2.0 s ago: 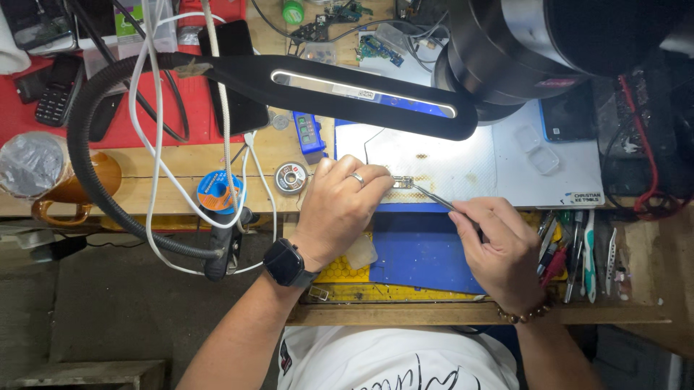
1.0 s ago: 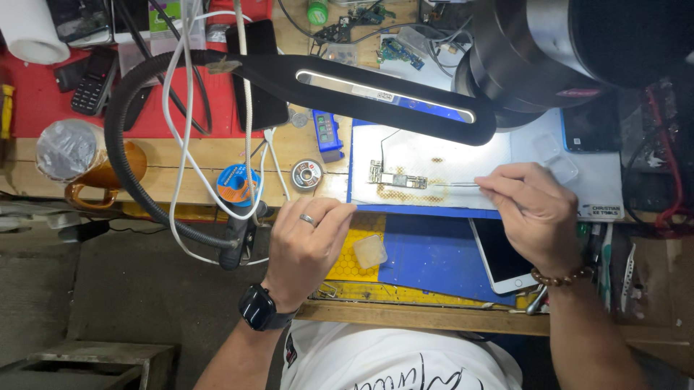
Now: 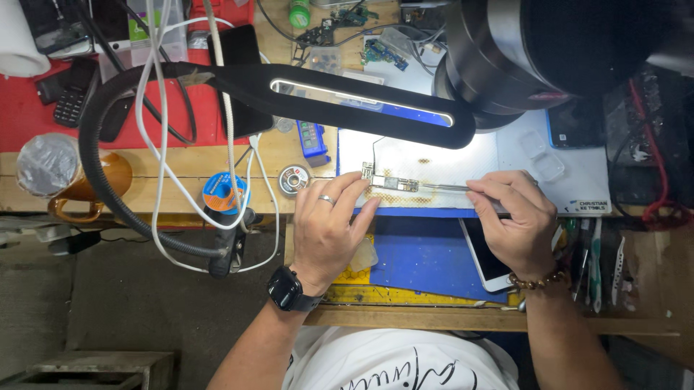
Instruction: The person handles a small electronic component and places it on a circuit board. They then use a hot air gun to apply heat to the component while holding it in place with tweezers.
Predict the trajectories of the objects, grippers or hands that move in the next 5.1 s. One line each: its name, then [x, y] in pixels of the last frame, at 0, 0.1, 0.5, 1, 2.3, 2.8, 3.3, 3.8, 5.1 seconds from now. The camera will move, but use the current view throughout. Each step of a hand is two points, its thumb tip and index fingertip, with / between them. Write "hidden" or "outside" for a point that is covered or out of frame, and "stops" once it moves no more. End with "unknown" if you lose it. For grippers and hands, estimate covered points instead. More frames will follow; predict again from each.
small phone circuit board with thin antenna wire: [389, 182] [390, 182] [406, 185] [398, 183] [404, 181] [410, 182] [417, 184] [424, 186] [424, 186]
curved metal tweezers: [460, 188] [464, 186] [461, 186] [468, 184] [469, 221] [460, 181] [442, 178] [443, 177] [475, 232]
left hand: [375, 201]/[367, 182] [376, 199]/[368, 180] [384, 193]/[396, 182] [379, 196]/[388, 181] [414, 218]/[397, 165] [395, 200]/[393, 153] [391, 192]/[387, 140] [394, 189]/[386, 140] outside
right hand: [471, 192]/[473, 185] [476, 189]/[478, 182] [476, 189]/[478, 182] [483, 192]/[487, 179] [461, 230]/[470, 207] [473, 185]/[472, 176] [463, 178]/[464, 171] [461, 178]/[464, 171] [492, 239]/[494, 230]

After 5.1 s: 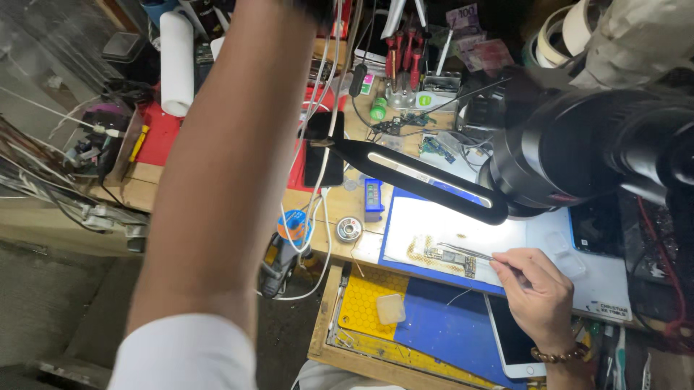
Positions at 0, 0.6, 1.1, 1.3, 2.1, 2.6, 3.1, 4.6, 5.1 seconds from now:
curved metal tweezers: [479, 255] [443, 249] [453, 211] [454, 201] [465, 196] [463, 200] [459, 203] stops
black hot air gun: hidden hidden hidden hidden [241, 123] [302, 135] [313, 160] [323, 161] [321, 161]
left hand: outside [278, 75]/[296, 68] [212, 92]/[251, 94] [197, 88]/[245, 96] [143, 113]/[265, 78] [295, 166]/[315, 103] [319, 190]/[301, 126] [336, 195]/[319, 139] [331, 197]/[314, 140]
right hand: [496, 263]/[498, 254] [458, 254]/[460, 248] [470, 214]/[474, 211] [471, 205]/[474, 200] [482, 202]/[485, 196] [478, 201]/[484, 197] [477, 205]/[482, 201] [472, 207]/[475, 202] [471, 206]/[476, 202]

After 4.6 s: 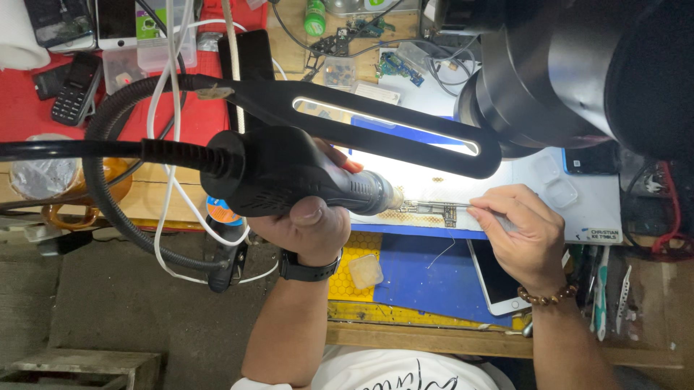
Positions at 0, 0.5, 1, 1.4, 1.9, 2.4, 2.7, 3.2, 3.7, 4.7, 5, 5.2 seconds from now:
black hot air gun: [298, 173] [296, 173] [296, 173] [300, 174] [302, 174] [313, 175] [316, 176] [298, 173] [298, 170] [303, 176] [317, 179] [333, 183]
left hand: [314, 221]/[295, 142] [308, 222]/[289, 143] [310, 221]/[292, 144] [316, 222]/[296, 143] [318, 222]/[295, 144] [331, 222]/[315, 149] [332, 223]/[321, 149] [316, 220]/[299, 141] [307, 214]/[295, 139] [319, 220]/[302, 145] [334, 227]/[329, 156] [352, 229]/[352, 170]

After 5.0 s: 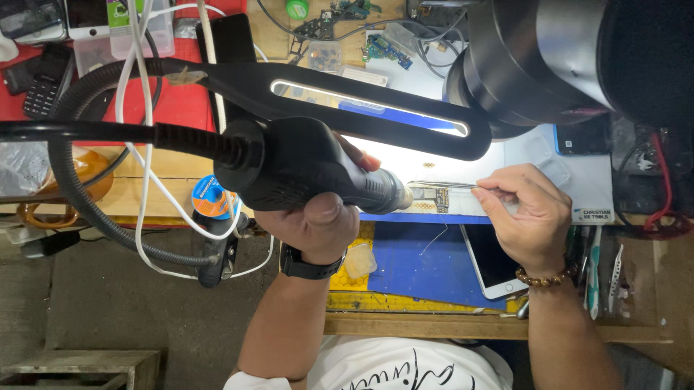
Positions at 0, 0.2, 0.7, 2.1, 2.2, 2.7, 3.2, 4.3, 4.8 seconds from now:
curved metal tweezers: [457, 185] [457, 185] [458, 184] [461, 182] [462, 183] [461, 181] [461, 182] [480, 184] [470, 227]
black hot air gun: [309, 166] [327, 170] [333, 172] [315, 162] [320, 165] [317, 168] [282, 161] [288, 157] [279, 158]
left hand: [330, 216]/[321, 141] [349, 218]/[346, 155] [358, 223]/[361, 166] [332, 209]/[316, 132] [340, 211]/[323, 134] [335, 217]/[324, 139] [298, 209]/[290, 127] [288, 205]/[285, 120] [284, 202]/[282, 123]
right hand: [476, 186]/[482, 182] [478, 186]/[484, 183] [479, 186]/[487, 181] [482, 185]/[490, 181] [482, 185]/[490, 182] [482, 184]/[490, 180] [481, 184]/[489, 180] [496, 189]/[499, 181] [451, 228]/[453, 187]

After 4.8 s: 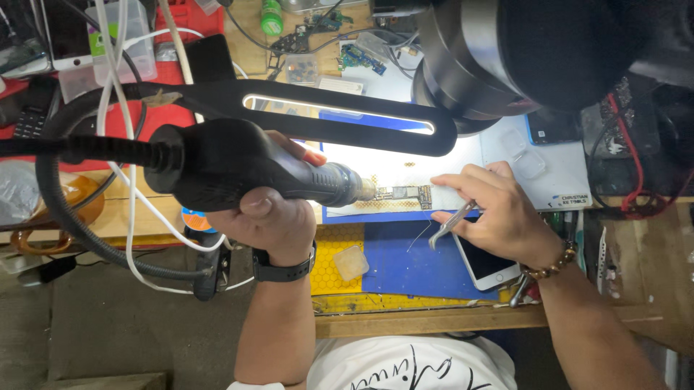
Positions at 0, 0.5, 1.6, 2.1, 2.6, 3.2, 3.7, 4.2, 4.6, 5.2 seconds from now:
small phone circuit board with thin antenna wire: [404, 193] [398, 192] [389, 191] stops
curved metal tweezers: [452, 221] [441, 220] [441, 184] stops
black hot air gun: [252, 168] [247, 166] [237, 173] [249, 181] [263, 172] [251, 170] [250, 173] [243, 177] [237, 179] [255, 185]
left hand: [255, 209]/[255, 136] [255, 208]/[255, 135] [236, 217]/[239, 139] [258, 220]/[246, 148] [295, 197]/[262, 145] [267, 202]/[255, 148] [263, 205]/[250, 147] [260, 203]/[241, 145] [250, 211]/[234, 143] [265, 214]/[248, 150]
right hand: [435, 223]/[433, 184] [420, 216]/[418, 187] [454, 188]/[456, 179] stops

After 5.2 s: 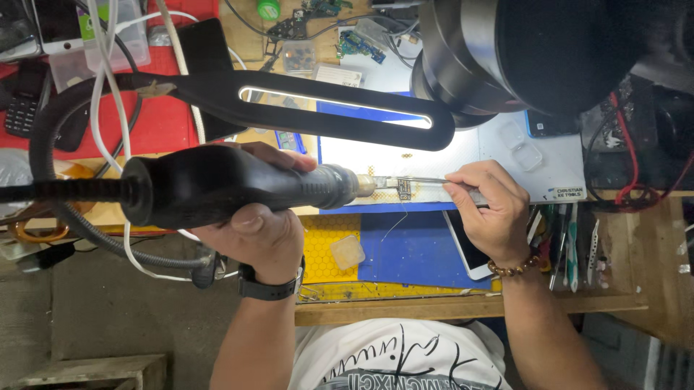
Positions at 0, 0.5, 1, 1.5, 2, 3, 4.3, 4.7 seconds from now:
black hot air gun: [241, 186] [259, 181] [235, 187] [223, 184] [218, 186] [245, 177] [277, 171] [278, 171]
left hand: [250, 218]/[234, 148] [273, 220]/[259, 151] [257, 221]/[249, 160] [250, 215]/[234, 154] [240, 223]/[230, 157] [273, 208]/[252, 139] [300, 209]/[289, 144] [301, 206]/[286, 138]

